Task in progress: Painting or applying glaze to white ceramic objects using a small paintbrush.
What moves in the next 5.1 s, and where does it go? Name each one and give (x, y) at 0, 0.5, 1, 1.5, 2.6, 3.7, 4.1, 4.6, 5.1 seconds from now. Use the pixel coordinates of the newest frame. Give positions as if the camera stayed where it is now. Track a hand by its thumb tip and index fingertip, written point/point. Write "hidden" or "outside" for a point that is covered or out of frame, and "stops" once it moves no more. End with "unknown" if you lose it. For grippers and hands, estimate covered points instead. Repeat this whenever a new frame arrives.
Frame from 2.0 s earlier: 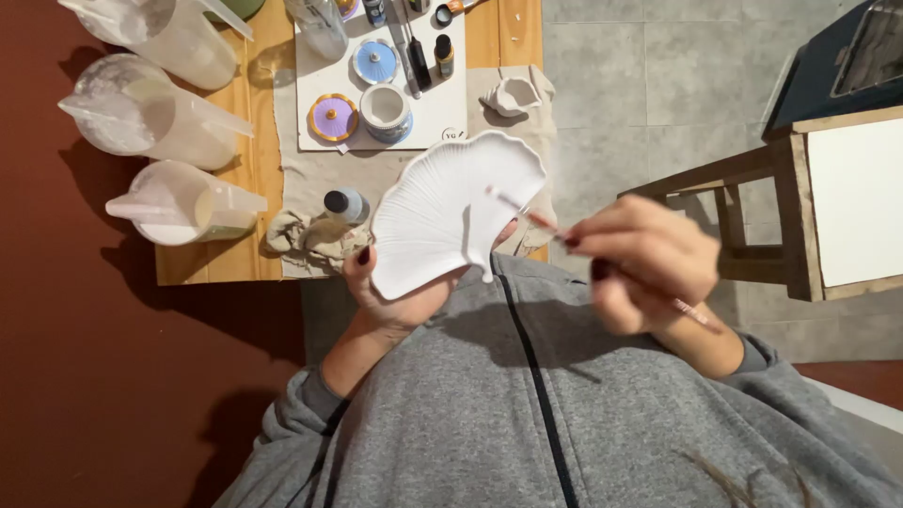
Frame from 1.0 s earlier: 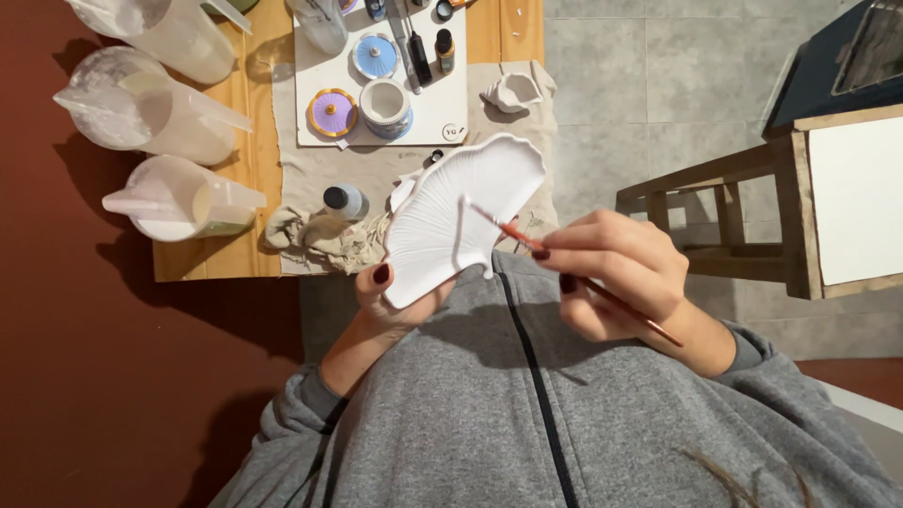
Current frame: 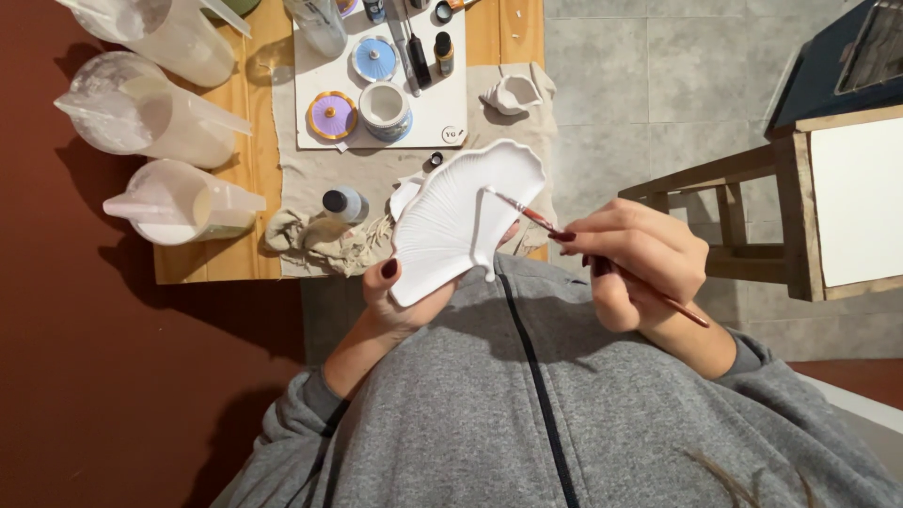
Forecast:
white ginkgo-leaf ceramic dish: (461, 220) (459, 229) (413, 208) (438, 220) (439, 220) (429, 229) (438, 226) (440, 225) (265, 208)
red-handled paintbrush: (595, 255) (593, 262) (555, 271) (496, 273) (527, 225) (536, 218) (548, 206) (552, 211) (774, 103)
left hand: (390, 266)/(449, 192) (395, 277)/(449, 198) (314, 223)/(408, 157) (362, 236)/(436, 196) (346, 251)/(447, 195) (341, 263)/(443, 185) (349, 259)/(437, 192) (349, 259)/(445, 189) (160, 274)/(242, 160)
right hand: (607, 260)/(582, 235) (592, 262)/(571, 238) (576, 283)/(566, 273) (510, 273)/(486, 262) (553, 219)/(531, 217) (555, 218)/(539, 213) (574, 203)/(557, 199) (581, 214)/(559, 206) (822, 145)/(785, 131)

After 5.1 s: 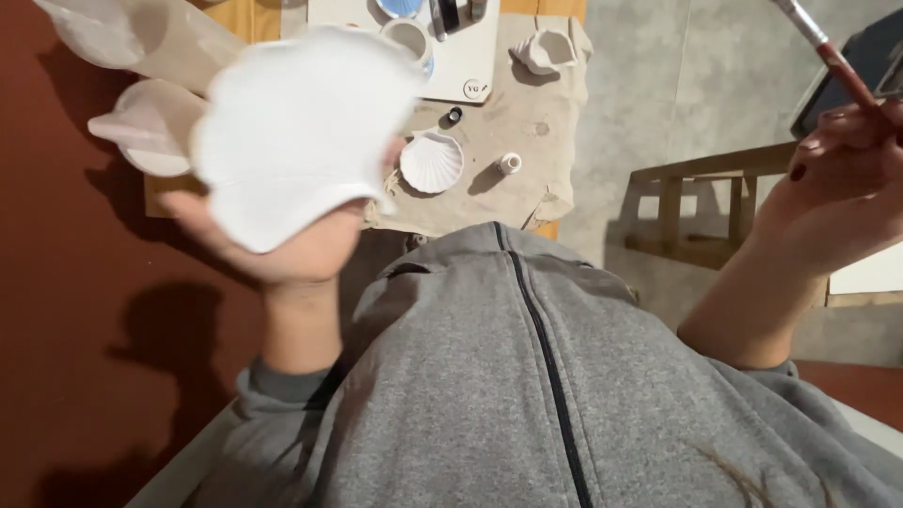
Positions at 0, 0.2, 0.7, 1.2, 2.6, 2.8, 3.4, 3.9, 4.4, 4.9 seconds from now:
white ginkgo-leaf ceramic dish: (299, 134) (323, 127) (448, 63) (545, 77) (522, 87) (521, 85) (547, 100) stops
red-handled paintbrush: (864, 93) (838, 131) (636, 97) (629, 84) (684, 55) (685, 54) (666, 48) (614, 136) (603, 137) (716, 226)
white conch-shell ceramic pot: (546, 51) (546, 51) (546, 51) (546, 51) (623, 92) (621, 96) (595, 103) (554, 185) (539, 179) (533, 182)
small white paint bottle: (508, 165) (508, 165) (508, 165) (508, 165) (508, 165) (508, 165) (508, 165) (508, 165) (528, 168) (522, 172)
left hand: (167, 198)/(267, 77) (200, 176)/(281, 84) (360, 52)/(429, 16) (502, 35)/(540, 50) (480, 65)/(510, 69) (482, 70)/(508, 69) (464, 81)/(481, 118) (508, 174)/(508, 131) (531, 167)/(546, 133) (521, 187)/(537, 141)
right hand: outside/(868, 127) (874, 164)/(847, 151) (597, 133)/(607, 100) (632, 81)/(622, 68) (609, 94)/(656, 53) (608, 96)/(656, 54) (589, 97)/(632, 53) (555, 180)/(585, 142) (540, 184)/(578, 138) (729, 228)/(737, 220)

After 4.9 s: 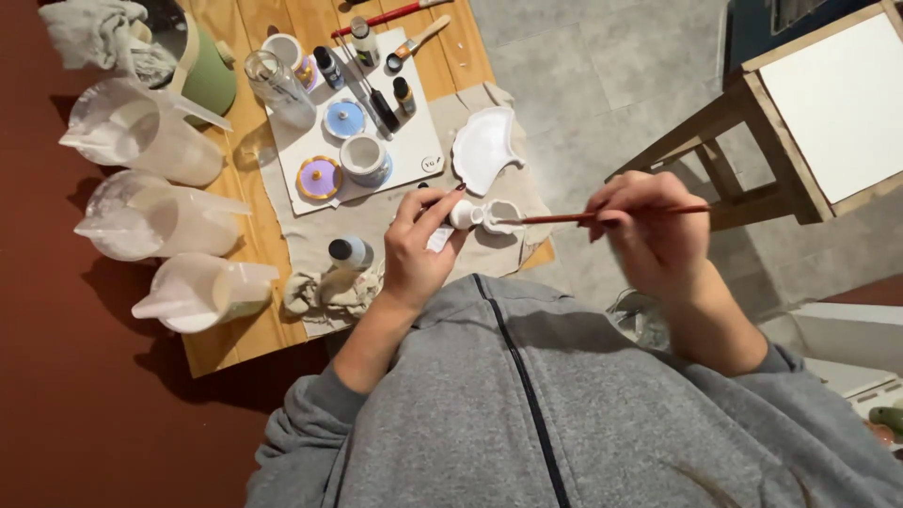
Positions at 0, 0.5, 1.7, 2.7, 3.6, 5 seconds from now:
red-handled paintbrush: (600, 216) (535, 217) (647, 145) (624, 138) (580, 245) (639, 223)
white conch-shell ceramic pot: (501, 217) (501, 217) (501, 217) (517, 217) (476, 269) (446, 252)
small white paint bottle: (464, 214) (476, 218) (477, 169) (473, 199) stops
left hand: (466, 227)/(459, 191) (478, 232)/(474, 194) (485, 173)/(479, 149) (517, 218)/(517, 202) (506, 316)/(477, 259) (463, 280)/(447, 276)
right hand: (608, 215)/(614, 206) (501, 232)/(512, 220) (683, 128)/(674, 140) (661, 138)/(650, 134) (612, 241)/(599, 238) (656, 218)/(632, 210)

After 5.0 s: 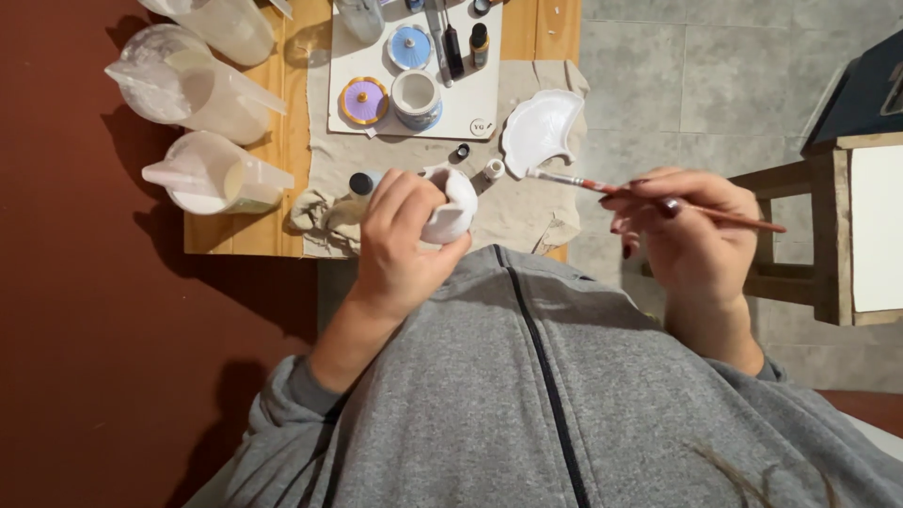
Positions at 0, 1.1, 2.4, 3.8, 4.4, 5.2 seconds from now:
red-handled paintbrush: (656, 200) (598, 285) (603, 284) (604, 296) (598, 296) (596, 292)
white conch-shell ceramic pot: (447, 205) (476, 200) (483, 209) stops
left hand: (457, 220)/(443, 206) (475, 235)/(460, 217) (481, 242)/(466, 225) stops
right hand: (675, 198)/(652, 185) (572, 277)/(559, 253) (586, 283)/(568, 259) (586, 295)/(563, 276) (573, 290)/(561, 269) (568, 284)/(557, 262)

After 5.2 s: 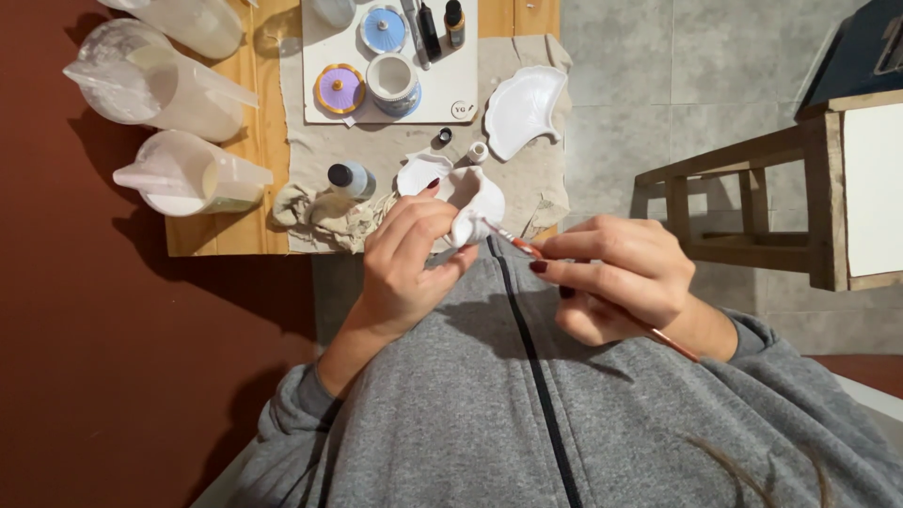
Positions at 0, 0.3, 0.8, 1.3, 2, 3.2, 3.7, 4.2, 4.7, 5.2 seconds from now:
red-handled paintbrush: (588, 289) (587, 291) (586, 292) (604, 298) (609, 296) (635, 257) (636, 245) (654, 234) (666, 258) (664, 287)
white conch-shell ceramic pot: (471, 205) (470, 206) (475, 216) (473, 218) (466, 224) (472, 238) stops
left hand: (471, 237)/(455, 221) (473, 240)/(456, 224) (473, 246)/(454, 225) (470, 251)/(453, 232) (471, 264)/(446, 250) (477, 278)/(451, 264) (477, 281)/(448, 265) (479, 285)/(445, 267) (476, 282)/(443, 265) (476, 277)/(445, 260)
right hand: (560, 281)/(547, 260) (559, 284)/(545, 262) (563, 288)/(553, 265) (575, 284)/(563, 259) (586, 296)/(569, 279) (621, 260)/(598, 252) (618, 245)/(594, 238) (633, 235)/(603, 230) (642, 256)/(607, 247) (640, 277)/(605, 265)

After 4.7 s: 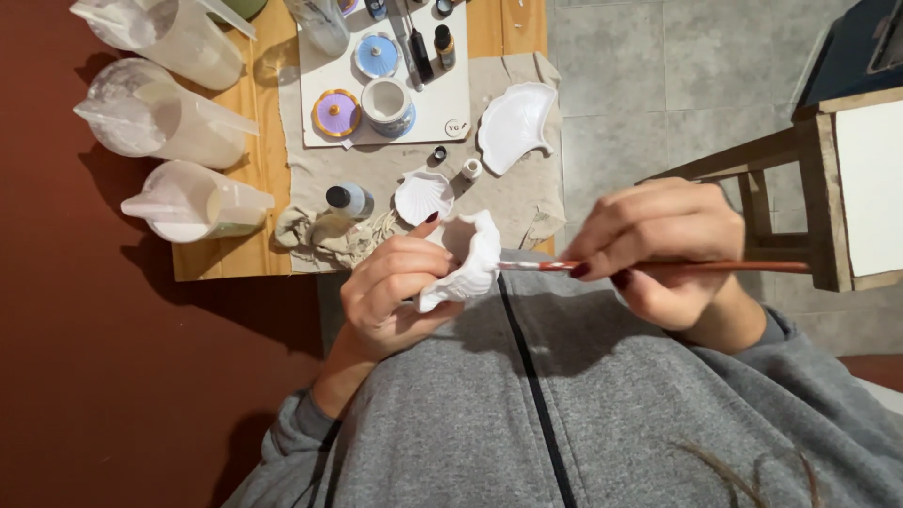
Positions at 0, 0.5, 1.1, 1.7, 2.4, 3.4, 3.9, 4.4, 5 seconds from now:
red-handled paintbrush: (649, 267) (648, 295) (633, 323) (625, 332) (621, 326) (587, 342) (611, 263) (616, 269) (594, 281)
white conch-shell ceramic pot: (464, 260) (464, 254) (460, 246) (460, 240) (465, 239) (455, 235) stops
left hand: (470, 296)/(437, 280) (470, 290)/(439, 275) (464, 281)/(442, 267) (460, 272)/(444, 261) (469, 274)/(444, 251) (462, 267)/(434, 243) (466, 263)/(435, 238) (463, 259)/(435, 235) (462, 255)/(433, 234)
right hand: (626, 265)/(593, 258) (625, 287)/(590, 276) (594, 315)/(581, 292) (582, 327)/(570, 299) (573, 325)/(560, 296) (548, 325)/(539, 303) (589, 262)/(559, 265) (609, 239)/(574, 250) (591, 261)/(564, 250)

